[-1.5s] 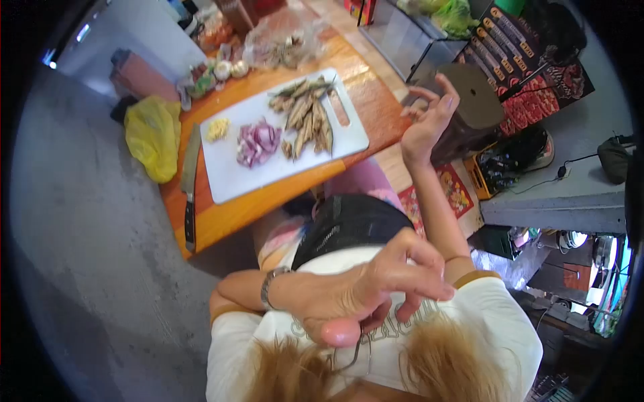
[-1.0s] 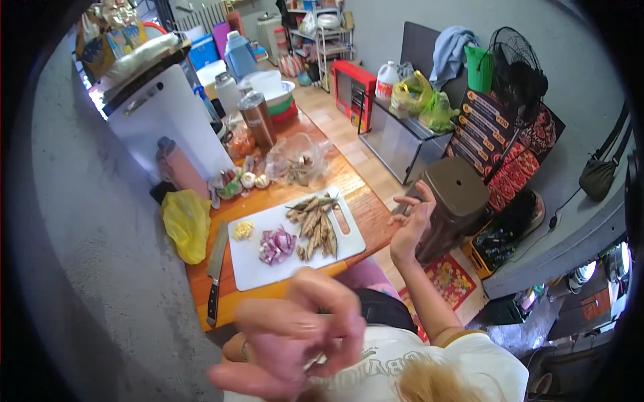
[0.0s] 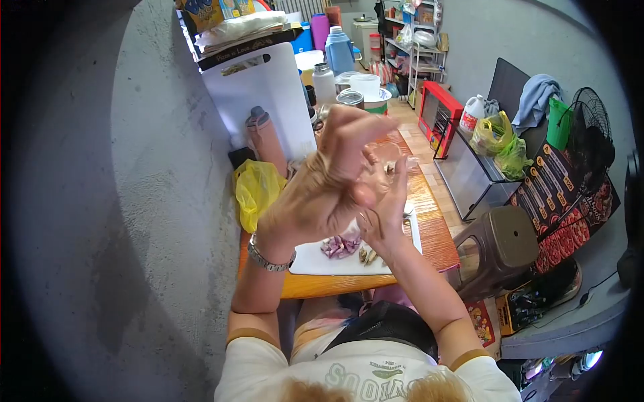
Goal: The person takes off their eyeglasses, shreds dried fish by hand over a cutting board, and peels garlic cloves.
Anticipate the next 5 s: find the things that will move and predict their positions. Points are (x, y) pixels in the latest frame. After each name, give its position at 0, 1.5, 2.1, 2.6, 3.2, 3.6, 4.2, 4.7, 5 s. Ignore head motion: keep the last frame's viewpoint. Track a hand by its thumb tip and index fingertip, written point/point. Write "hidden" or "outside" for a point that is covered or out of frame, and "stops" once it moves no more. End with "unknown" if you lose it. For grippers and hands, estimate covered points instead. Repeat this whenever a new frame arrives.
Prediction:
metal-framed eyeglasses: (364, 216) (320, 175) (328, 141) (306, 146) (296, 250) (300, 313) (301, 327) (312, 350) (536, 391)
left hand: (348, 195)/(370, 102) (205, 178)/(215, 112) (276, 212)/(254, 166) (289, 248)/(256, 199) (108, 234)/(110, 154) (88, 266)/(89, 205) (94, 317)/(87, 297) (119, 305)/(111, 283) (155, 292)/(150, 268)
right hand: (410, 154)/(363, 145) (460, 117)/(397, 85) (473, 60)/(407, 18) (482, 58)/(407, 16) (623, 233)/(556, 82) (611, 244)/(554, 111) (592, 237)/(543, 141) (598, 230)/(555, 151) (602, 245)/(569, 179)

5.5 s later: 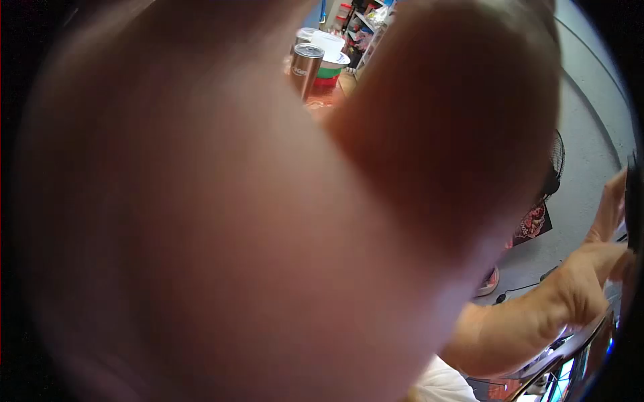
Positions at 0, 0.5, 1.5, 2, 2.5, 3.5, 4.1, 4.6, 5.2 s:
pile of chopped red onion: (273, 201) (273, 201) (273, 201) (273, 201) (273, 200) (274, 200) (269, 201) (244, 207) (244, 210)
right hand: (592, 250)/(577, 198) (562, 236)/(547, 200) (509, 216)/(488, 205) (507, 233)/(491, 228) (347, 189)/(347, 181) (337, 194)/(335, 185) stops

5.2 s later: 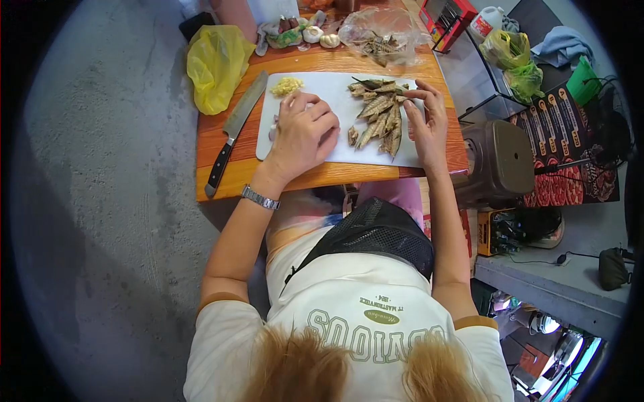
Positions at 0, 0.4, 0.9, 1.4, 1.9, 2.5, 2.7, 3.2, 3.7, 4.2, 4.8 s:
pile of chopped red onion: (285, 129) (294, 127) (307, 121) stops
dried fish fillet: hidden hidden hidden hidden hidden (351, 111) (351, 109) (356, 102) (363, 58) (354, 78) (357, 85)
left hand: (336, 132)/(335, 128) (321, 129)/(321, 126) (356, 108)/(354, 103) (363, 115)/(358, 107) (348, 95)/(343, 89) (313, 100)/(308, 101) (331, 107)/(323, 101) (352, 110)/(343, 98) (366, 63)/(358, 59) (357, 79)/(348, 71) (360, 87)/(348, 73)
right hand: (408, 102)/(406, 93) (409, 102)/(406, 94) (407, 95)/(403, 90) (390, 106)/(385, 93) (375, 100)/(374, 93) (364, 103)/(363, 97) (364, 102)/(363, 96) (369, 99)/(370, 93) (372, 57)/(372, 61) (370, 64)/(367, 69) (357, 71)/(358, 75)

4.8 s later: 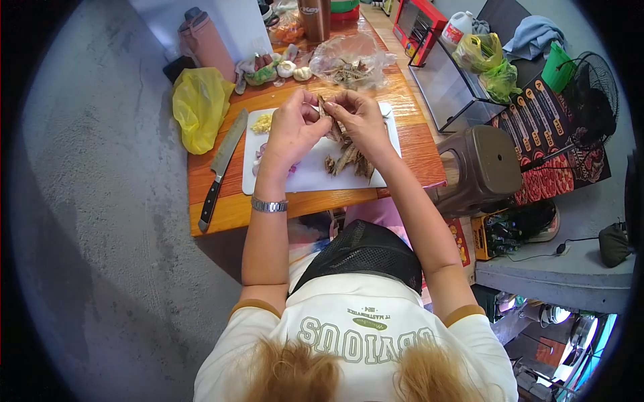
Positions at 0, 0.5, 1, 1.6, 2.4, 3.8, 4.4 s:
dried fish fillet: (327, 116) (320, 114) (320, 121) (323, 128) (319, 128) (332, 132) (332, 133)
left hand: (329, 118)/(317, 106) (322, 121)/(311, 106) (324, 126)/(318, 109) (319, 128)/(313, 109) (317, 126)/(312, 109) (335, 135)/(333, 108) (334, 139)/(330, 113)
right hand: (326, 103)/(327, 106) (320, 106)/(323, 110) (321, 112)/(323, 111) (325, 109)/(325, 110) (332, 101)/(333, 98) (335, 113)/(335, 105) (335, 117)/(336, 110)

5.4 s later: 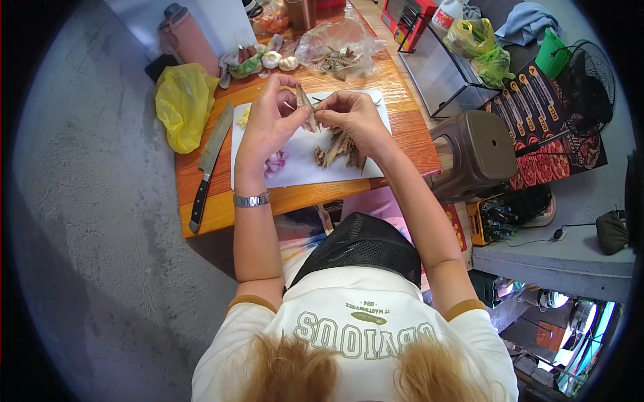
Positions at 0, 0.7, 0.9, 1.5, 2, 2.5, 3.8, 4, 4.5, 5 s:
dried fish fillet: (306, 108) (302, 43) (306, 39) (324, 32) (330, 33) (314, 37) (299, 105) (298, 102) (295, 112) (295, 112)
slender dried fish fillet: hidden hidden hidden hidden hidden hidden (332, 96) (333, 100) (323, 72) (335, 55)
left hand: (308, 107)/(298, 89) (290, 41)/(285, 38) (293, 38)/(287, 36) (317, 39)/(313, 36) (324, 41)/(321, 37) (306, 35)/(303, 32) (293, 112)/(286, 108) (289, 101)/(281, 98) (303, 95)/(299, 90) (324, 76)/(327, 74)
right hand: (315, 116)/(316, 112) (340, 35)/(344, 35) (343, 35)/(346, 37) (339, 34)/(338, 30) (336, 39)/(339, 36) (335, 41)/(340, 36) (333, 95)/(330, 89) (335, 103)/(332, 97) (317, 80)/(313, 74) (339, 53)/(335, 44)

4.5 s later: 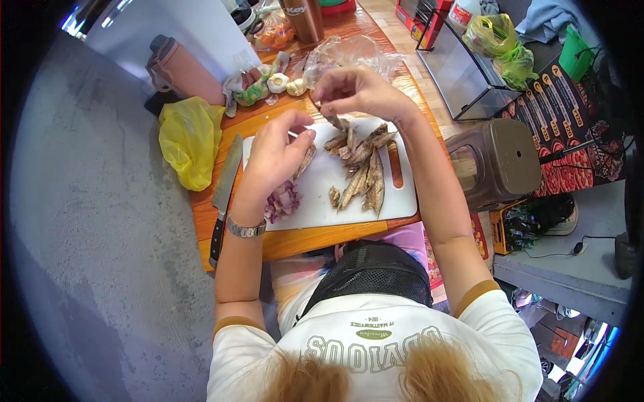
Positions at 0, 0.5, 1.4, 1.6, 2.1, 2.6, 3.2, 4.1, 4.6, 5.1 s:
slender dried fish fillet: (330, 115) (342, 98) (317, 121) (314, 124) (314, 133) (306, 133) (307, 141) (309, 154) (309, 154) hidden
small dried fish piece: hidden hidden hidden hidden (345, 126) (345, 126) (347, 123) (296, 113) (290, 110) hidden
left hand: (312, 134)/(308, 126) (332, 119)/(336, 113) (317, 122)/(315, 124) (313, 131)/(309, 133) (313, 149)/(301, 143) (308, 151)/(299, 143) (314, 145)/(309, 132) (288, 111)/(289, 107) (281, 106)/(282, 103) (278, 116)/(281, 99)
right hand: (326, 117)/(322, 109) (349, 86)/(343, 73) (323, 102)/(326, 105) (327, 102)/(328, 101) (322, 120)/(316, 108) (330, 110)/(330, 102) (351, 127)/(343, 116) (305, 119)/(301, 106) (299, 116)/(298, 103) (296, 117)/(300, 107)

